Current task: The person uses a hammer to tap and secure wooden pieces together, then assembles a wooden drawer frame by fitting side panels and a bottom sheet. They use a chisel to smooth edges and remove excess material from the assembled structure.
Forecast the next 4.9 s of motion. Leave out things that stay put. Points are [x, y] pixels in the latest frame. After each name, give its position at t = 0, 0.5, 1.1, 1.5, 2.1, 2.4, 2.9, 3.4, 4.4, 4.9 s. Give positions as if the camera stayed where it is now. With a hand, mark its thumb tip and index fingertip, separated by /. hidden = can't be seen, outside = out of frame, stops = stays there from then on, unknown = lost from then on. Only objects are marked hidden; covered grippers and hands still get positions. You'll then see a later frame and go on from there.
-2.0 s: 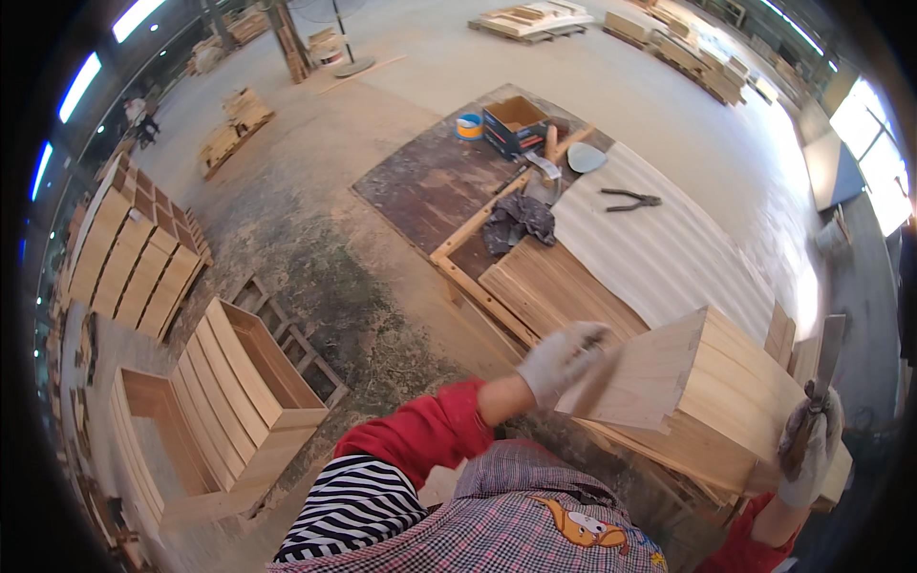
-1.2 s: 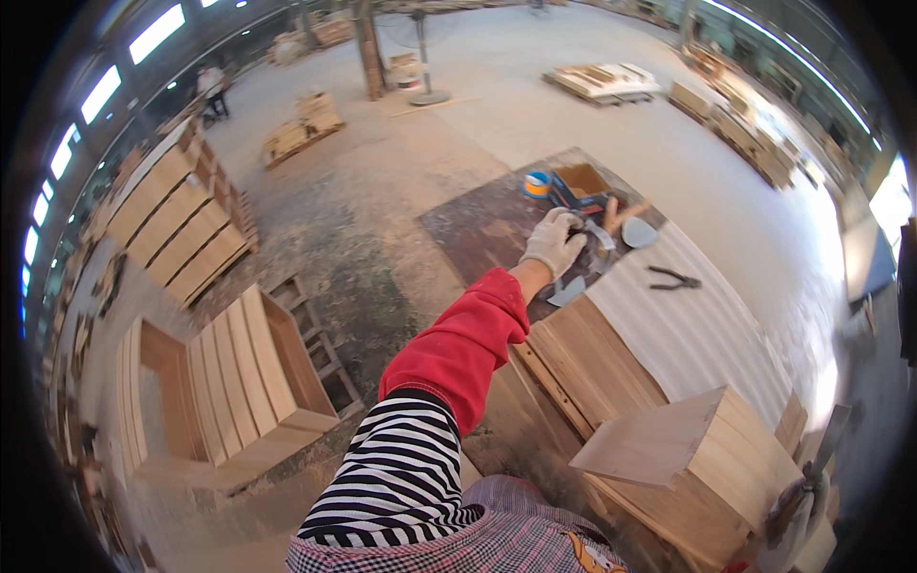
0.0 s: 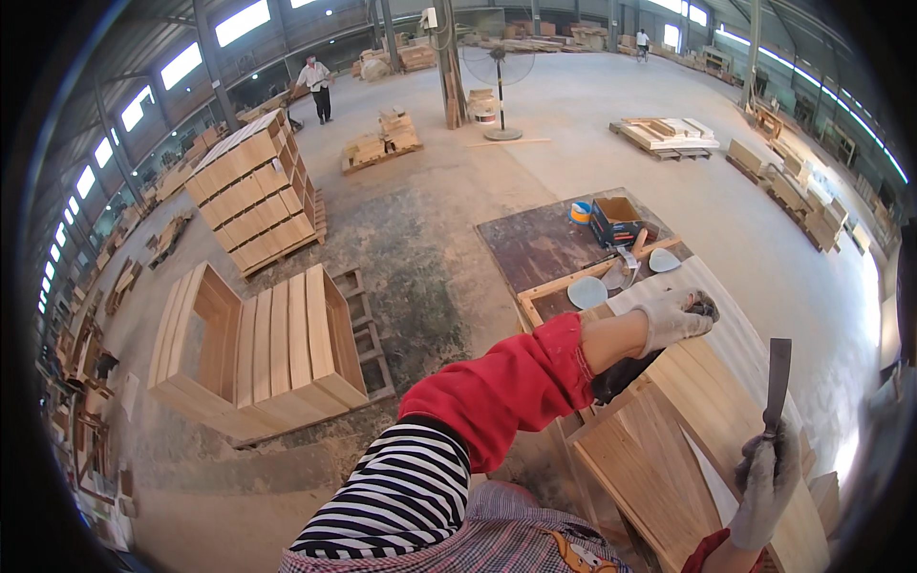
wooden drawer frame: [702, 437] [701, 448] [702, 456] [712, 453] [731, 460] [732, 460] [732, 459] [728, 461] [729, 463] [723, 483]
flat metal scraper with wooden handle: [774, 408] [774, 406] [771, 405] [762, 399] [675, 434] [673, 431] [672, 425] [667, 424] [670, 427] [654, 441]
dark gray rag: [652, 351] [638, 364] [643, 355] [618, 373] [612, 377] [611, 377] [614, 377] [612, 378] [613, 378] [619, 369]
left hand: [709, 327]/[712, 321] [686, 367]/[702, 337] [690, 337]/[696, 323] [647, 409]/[649, 344] [634, 402]/[649, 351] [636, 403]/[650, 349] [636, 402]/[650, 350] [636, 400]/[647, 349] [635, 401]/[651, 350] [629, 403]/[642, 354]
right hand: [768, 440]/[769, 415] [767, 439]/[767, 418] [764, 440]/[767, 415] [755, 445]/[759, 416] [683, 475]/[690, 445] [681, 470]/[688, 439] [678, 464]/[687, 433] [674, 468]/[677, 435] [680, 468]/[684, 437] [669, 484]/[669, 448]

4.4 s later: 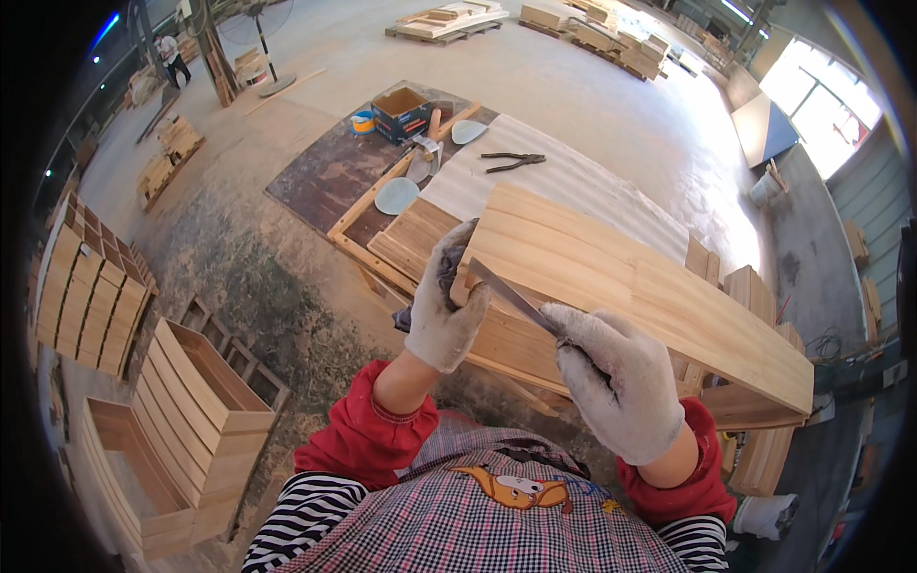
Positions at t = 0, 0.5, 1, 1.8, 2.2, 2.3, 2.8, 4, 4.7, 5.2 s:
wooden drawer frame: [630, 304] [634, 324] [689, 362] [685, 348] [672, 338] [668, 339] [598, 312] [598, 312] hidden hidden
flat metal scraper with wooden handle: [532, 311] [516, 342] [805, 442] [800, 443] [800, 444] [801, 445] [725, 462] [429, 419] [287, 331] hidden
dark gray rag: [438, 281] [437, 266] [479, 320] [592, 328] [586, 328] [583, 327] [513, 391] [370, 485] [265, 397] [225, 383]
left hand: [483, 291]/[472, 228] [478, 294]/[466, 236] [462, 284]/[438, 204] [620, 321]/[647, 289] [615, 323]/[648, 292] [613, 323]/[646, 293] [566, 428]/[577, 407] [374, 465]/[369, 457] [258, 378]/[261, 379] [213, 363]/[214, 369]
right hand: [571, 352]/[555, 314] [565, 382]/[542, 340] [795, 455]/[809, 435] [797, 458]/[803, 441] [799, 461]/[804, 445] [799, 461]/[805, 444] [724, 457]/[721, 456] [437, 426]/[435, 416] [290, 321]/[294, 319] [140, 118]/[133, 118]

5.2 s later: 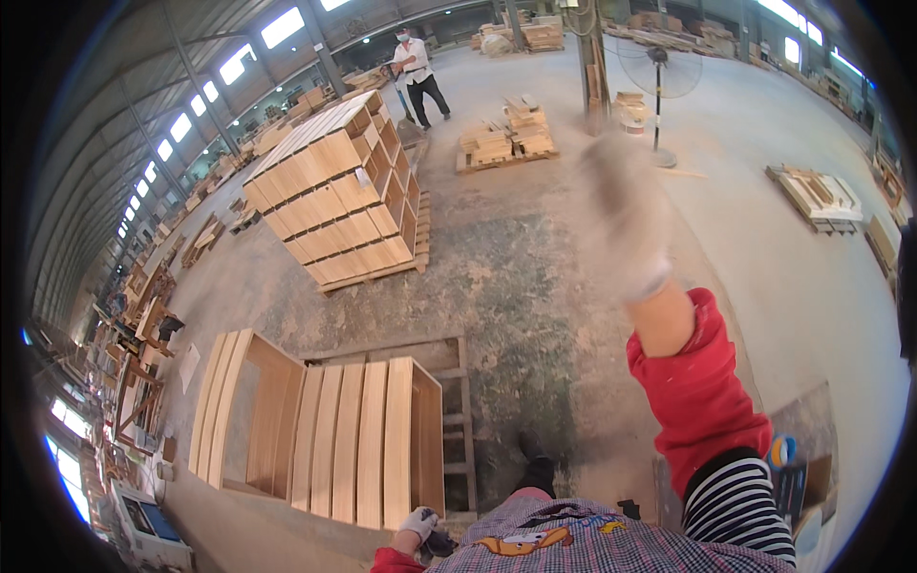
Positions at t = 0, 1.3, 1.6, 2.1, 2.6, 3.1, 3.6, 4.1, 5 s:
flat metal scraper with wooden handle: hidden [469, 117] [462, 101] [441, 89] [416, 94] [395, 99] [390, 103] [395, 107] [398, 101]
dark gray rag: [436, 541] hidden [448, 204] [446, 179] [422, 148] [370, 86] [363, 109] stops
left hand: [439, 514]/[435, 511] [468, 291]/[465, 302] [446, 195]/[443, 201] [444, 172]/[442, 179] [417, 144]/[417, 149] [363, 81]/[359, 84] [353, 107]/[349, 108] stops
right hand: [573, 207]/[554, 190] [479, 121]/[473, 116] [467, 105]/[465, 102] [446, 91]/[444, 89] [422, 93]/[420, 93] [400, 97]/[399, 99] [395, 101]/[393, 104] [399, 104]/[398, 108] [403, 100]/[401, 101]

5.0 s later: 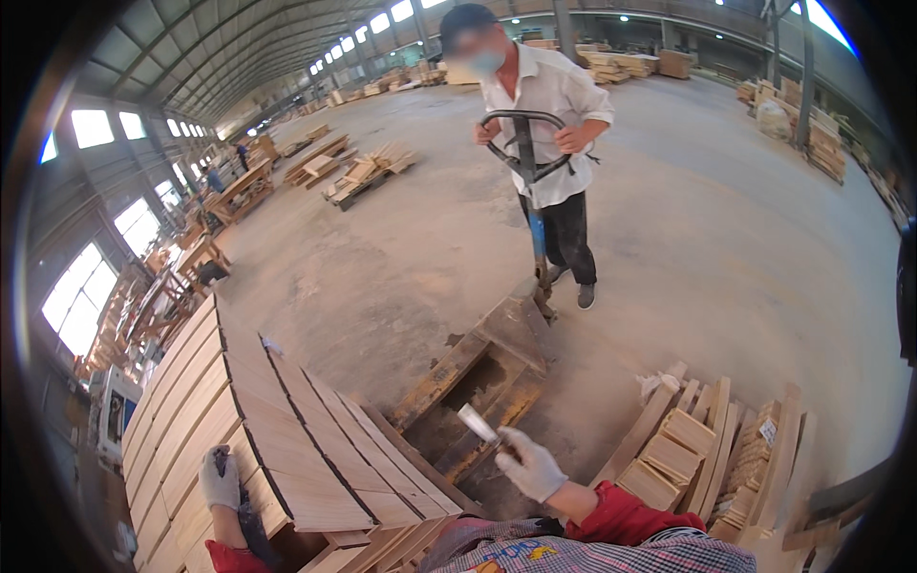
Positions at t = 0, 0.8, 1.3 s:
flat metal scraper with wooden handle: [490, 434] [484, 437] [464, 457]
right hand: [503, 457]/[505, 429] [492, 463]/[492, 442] [473, 478]/[472, 460]

